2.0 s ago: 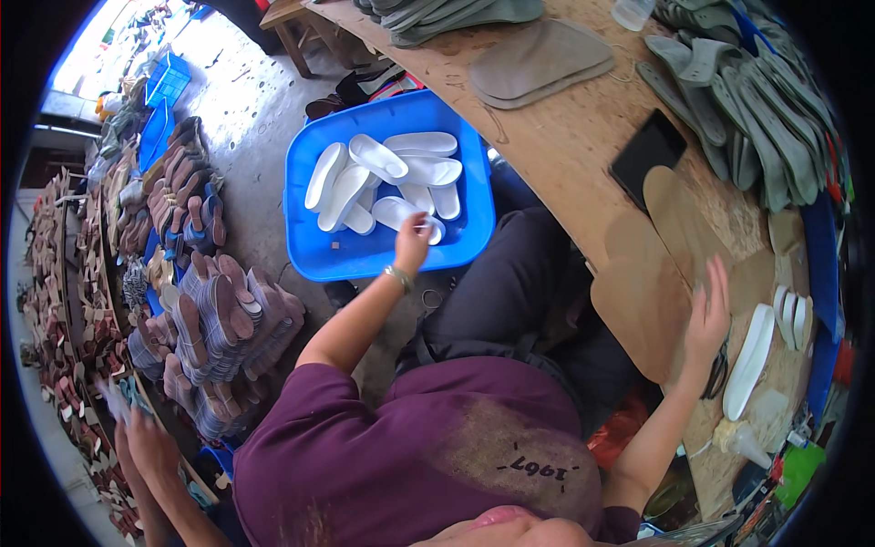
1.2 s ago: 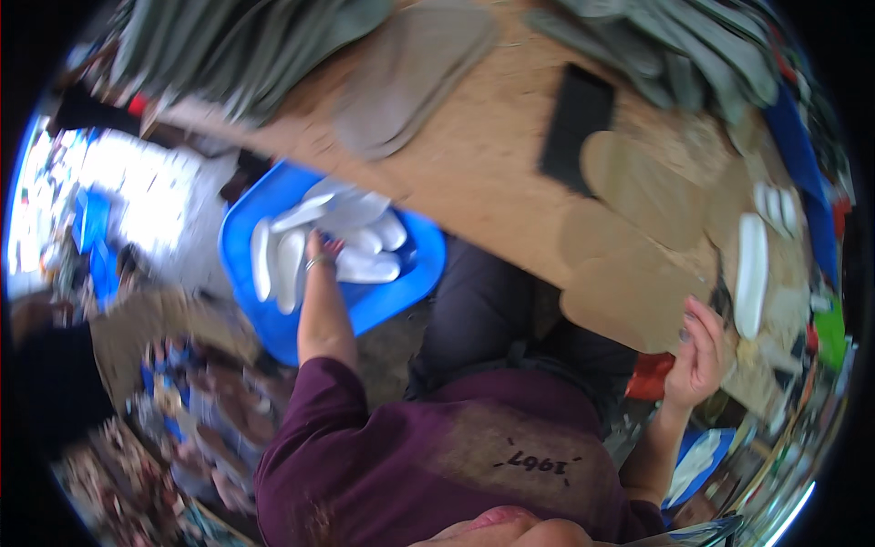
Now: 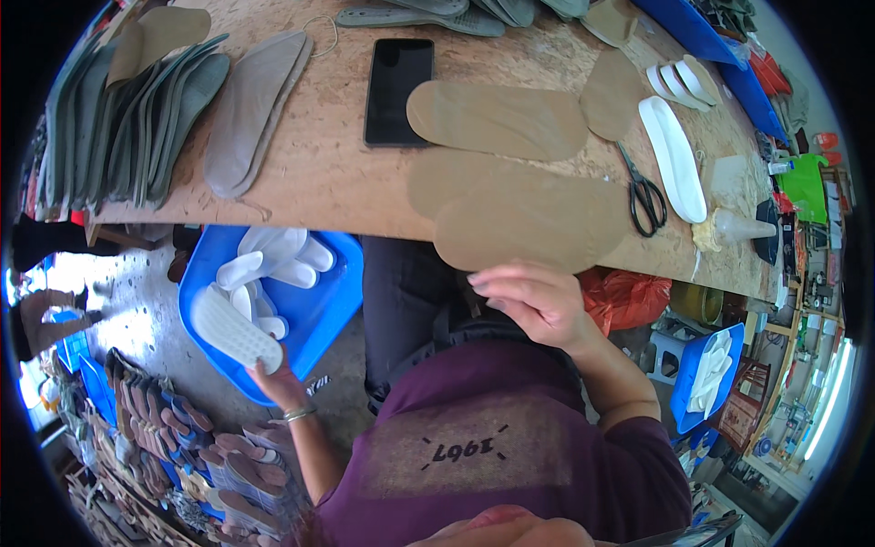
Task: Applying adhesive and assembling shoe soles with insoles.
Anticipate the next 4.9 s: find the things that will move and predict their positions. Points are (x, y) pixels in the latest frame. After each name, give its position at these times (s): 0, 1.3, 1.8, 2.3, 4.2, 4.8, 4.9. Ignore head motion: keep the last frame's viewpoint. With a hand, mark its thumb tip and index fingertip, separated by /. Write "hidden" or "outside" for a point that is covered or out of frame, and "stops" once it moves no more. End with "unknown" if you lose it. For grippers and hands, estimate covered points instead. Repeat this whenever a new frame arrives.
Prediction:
white shoe sole: (235, 330) (545, 180) (558, 253) (553, 298) (684, 147) stops
left hand: (259, 360)/(245, 343) (406, 235)/(409, 222) (486, 255)/(486, 221) (518, 330)/(515, 277) (424, 312)/(430, 296) (260, 275)/(272, 279) (247, 277)/(258, 278)
right hand: (492, 301)/(484, 289) (641, 199)/(629, 175) (649, 243)/(638, 214) (626, 293)/(628, 253) (705, 201)/(723, 198) (618, 211)/(617, 187) (620, 220)/(617, 197)

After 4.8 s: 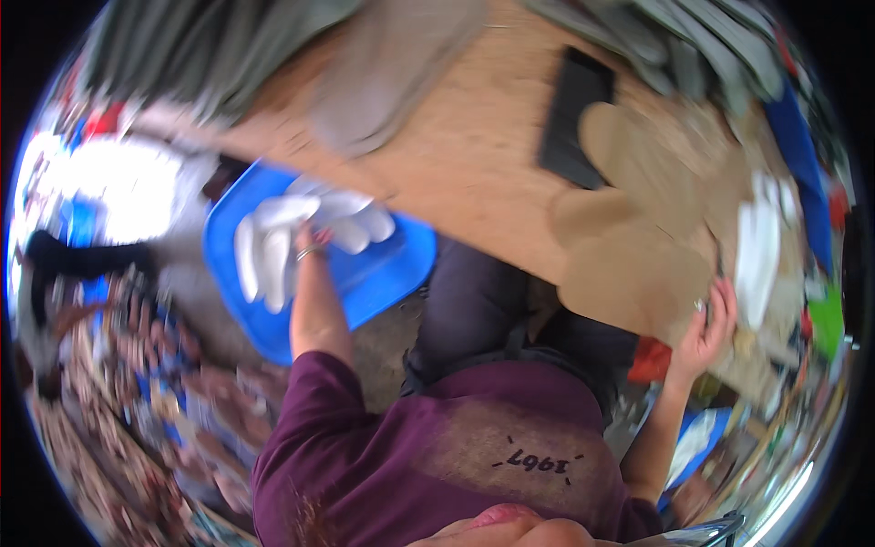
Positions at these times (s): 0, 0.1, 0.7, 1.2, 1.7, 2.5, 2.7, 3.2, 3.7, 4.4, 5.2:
white shoe sole: (286, 211) (272, 217) (383, 306) outside (657, 296) (631, 280) (630, 281) (651, 296) (772, 394) (754, 374) (778, 465)
tan insole cover: (632, 283) (632, 283) (632, 283) (632, 283) (632, 283) (632, 283) (632, 283) (632, 283) (632, 283) (632, 283) (676, 302)
left hand: (300, 219)/(310, 225) (284, 216)/(294, 219) (306, 295)/(312, 277) (421, 412)/(432, 384) (558, 291)/(567, 279) unknown
right hand: (704, 305)/(712, 285) (703, 313)/(709, 294) (646, 338)/(655, 327) (609, 415)/(660, 363) (709, 328)/(712, 297) (693, 304)/(696, 276) (693, 304)/(695, 275) (683, 302)/(691, 273) (696, 298)/(709, 276) (676, 298)/(693, 279) (702, 304)/(709, 286)

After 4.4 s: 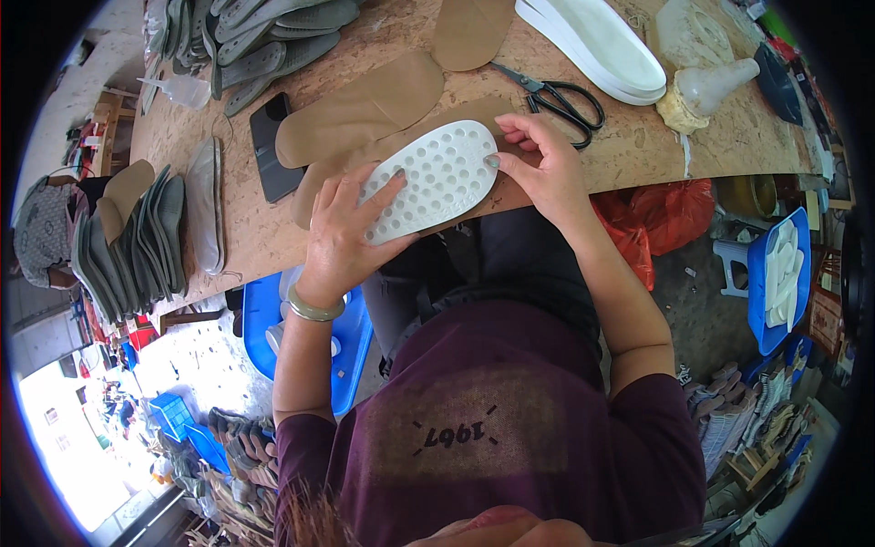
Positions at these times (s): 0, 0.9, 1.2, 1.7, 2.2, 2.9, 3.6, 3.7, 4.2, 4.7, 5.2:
white shoe sole: (424, 182) (337, 212) hidden hidden hidden hidden hidden hidden hidden hidden hidden
tan insole cover: (410, 135) (397, 183) (423, 197) (441, 217) (457, 190) (450, 226) (435, 219) (436, 216) (430, 221) (429, 228) (426, 232)
left hand: (405, 234)/(403, 180) (345, 274)/(369, 210) (363, 214)/(415, 186) (373, 233)/(424, 210) (412, 233)/(388, 178) (381, 192)/(381, 172) (375, 198)/(356, 204) (378, 197)/(360, 201) (370, 200)/(354, 209) (379, 196)/(343, 166) (358, 197)/(356, 184)
right hand: (496, 158)/(500, 123) (540, 133)/(526, 109) (468, 311)/(426, 249) (458, 214)/(419, 130) (452, 204)/(471, 143) (434, 180)/(447, 135) (434, 167)/(453, 120) (436, 167)/(458, 120) (426, 169)/(446, 126) stops

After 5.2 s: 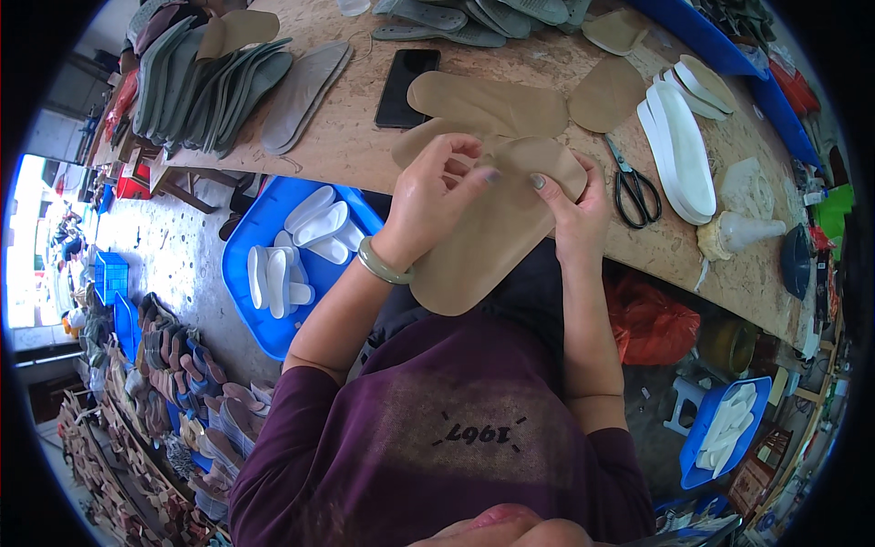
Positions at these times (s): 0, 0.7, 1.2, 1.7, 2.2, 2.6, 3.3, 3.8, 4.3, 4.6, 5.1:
tan insole cover: (492, 227) (488, 231) (489, 236) (483, 237) (480, 240) (477, 240) (492, 240) (496, 244) (501, 241) (503, 227) (488, 193)
left hand: (481, 162)/(480, 153) (479, 167)/(468, 164) (476, 161)/(469, 144) (488, 168)/(483, 154) (503, 167)/(497, 154) (490, 151)/(489, 148) (505, 164)/(509, 146) (503, 158)/(503, 149) (501, 144)/(486, 165) (494, 127)/(480, 152) (465, 92)/(452, 122)
right hand: (537, 175)/(559, 155) (529, 183)/(550, 163) (528, 182)/(548, 157) (531, 159)/(535, 151) (517, 166)/(523, 145) (547, 145)/(529, 137) (535, 166)/(531, 165) (529, 156)/(524, 142) (516, 156)/(515, 137) (520, 154)/(521, 130) (497, 235)/(506, 192)

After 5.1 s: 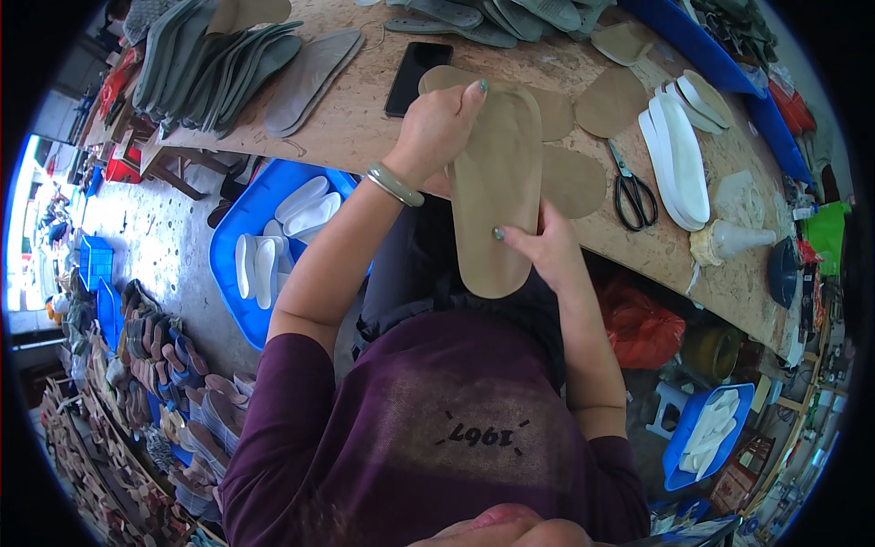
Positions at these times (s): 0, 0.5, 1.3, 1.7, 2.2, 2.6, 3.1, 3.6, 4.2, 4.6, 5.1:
white shoe sole: hidden hidden hidden hidden hidden hidden hidden hidden (491, 191) (487, 168) hidden
tan insole cover: (496, 189) (533, 119) (545, 120) (542, 110) (520, 102) (530, 106) (539, 102) (580, 110) (589, 114) (565, 123) (576, 99)
left hand: (482, 88)/(464, 117) (503, 157)/(457, 107) (494, 168)/(490, 144) (487, 183)/(492, 154) (488, 178)/(491, 167) (491, 175)/(493, 166) (485, 168)/(496, 158) (479, 179)/(477, 187) (497, 191)/(497, 208) (500, 216)/(506, 216) (485, 196)/(486, 208)
right hand: (503, 229)/(512, 189) (499, 201)/(518, 170) (512, 163)/(530, 147) (519, 157)/(526, 146) (500, 211)/(506, 193) (503, 202)/(507, 197) (549, 200)/(561, 175) (525, 181)/(537, 161) (525, 179)/(541, 160) (534, 179)/(530, 163) (517, 182)/(535, 161)

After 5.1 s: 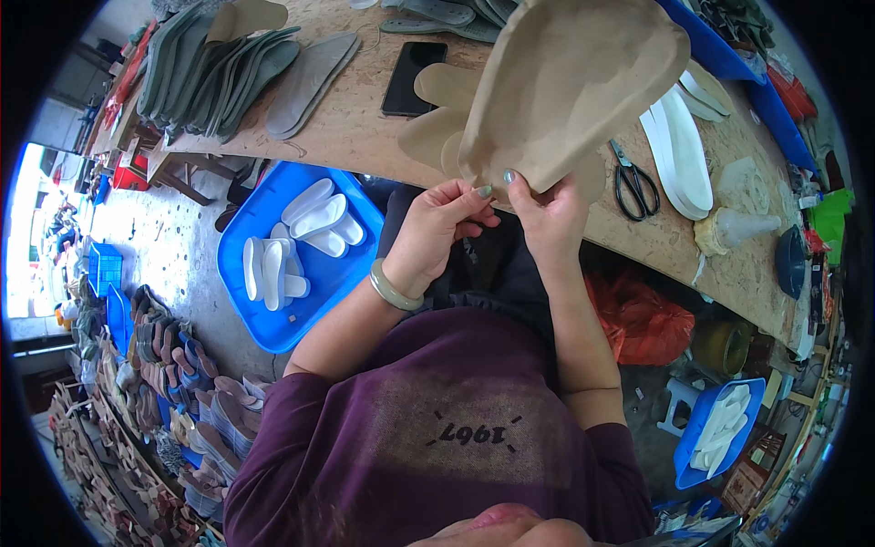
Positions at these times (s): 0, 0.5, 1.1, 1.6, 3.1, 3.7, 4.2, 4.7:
tan insole cover: (567, 89) (544, 92) (525, 98) (464, 106) (352, 93) stops
white shoe sole: (319, 216) (319, 216) (319, 216) (319, 216) (319, 216) (309, 234) (301, 251) (379, 250)
left hand: (480, 188)/(482, 200) (477, 196)/(483, 201) (473, 194)/(472, 206) (472, 179)/(467, 161) (296, 199)/(289, 199) (326, 221)/(330, 226) (293, 255)/(296, 250) (258, 271)/(295, 224)
right hand: (512, 173)/(529, 152) (513, 168)/(525, 141) (520, 171)/(521, 143) (496, 189)/(498, 146) (479, 190)/(481, 179) (460, 221)/(457, 198) (428, 232)/(421, 201) (447, 294)/(431, 281)

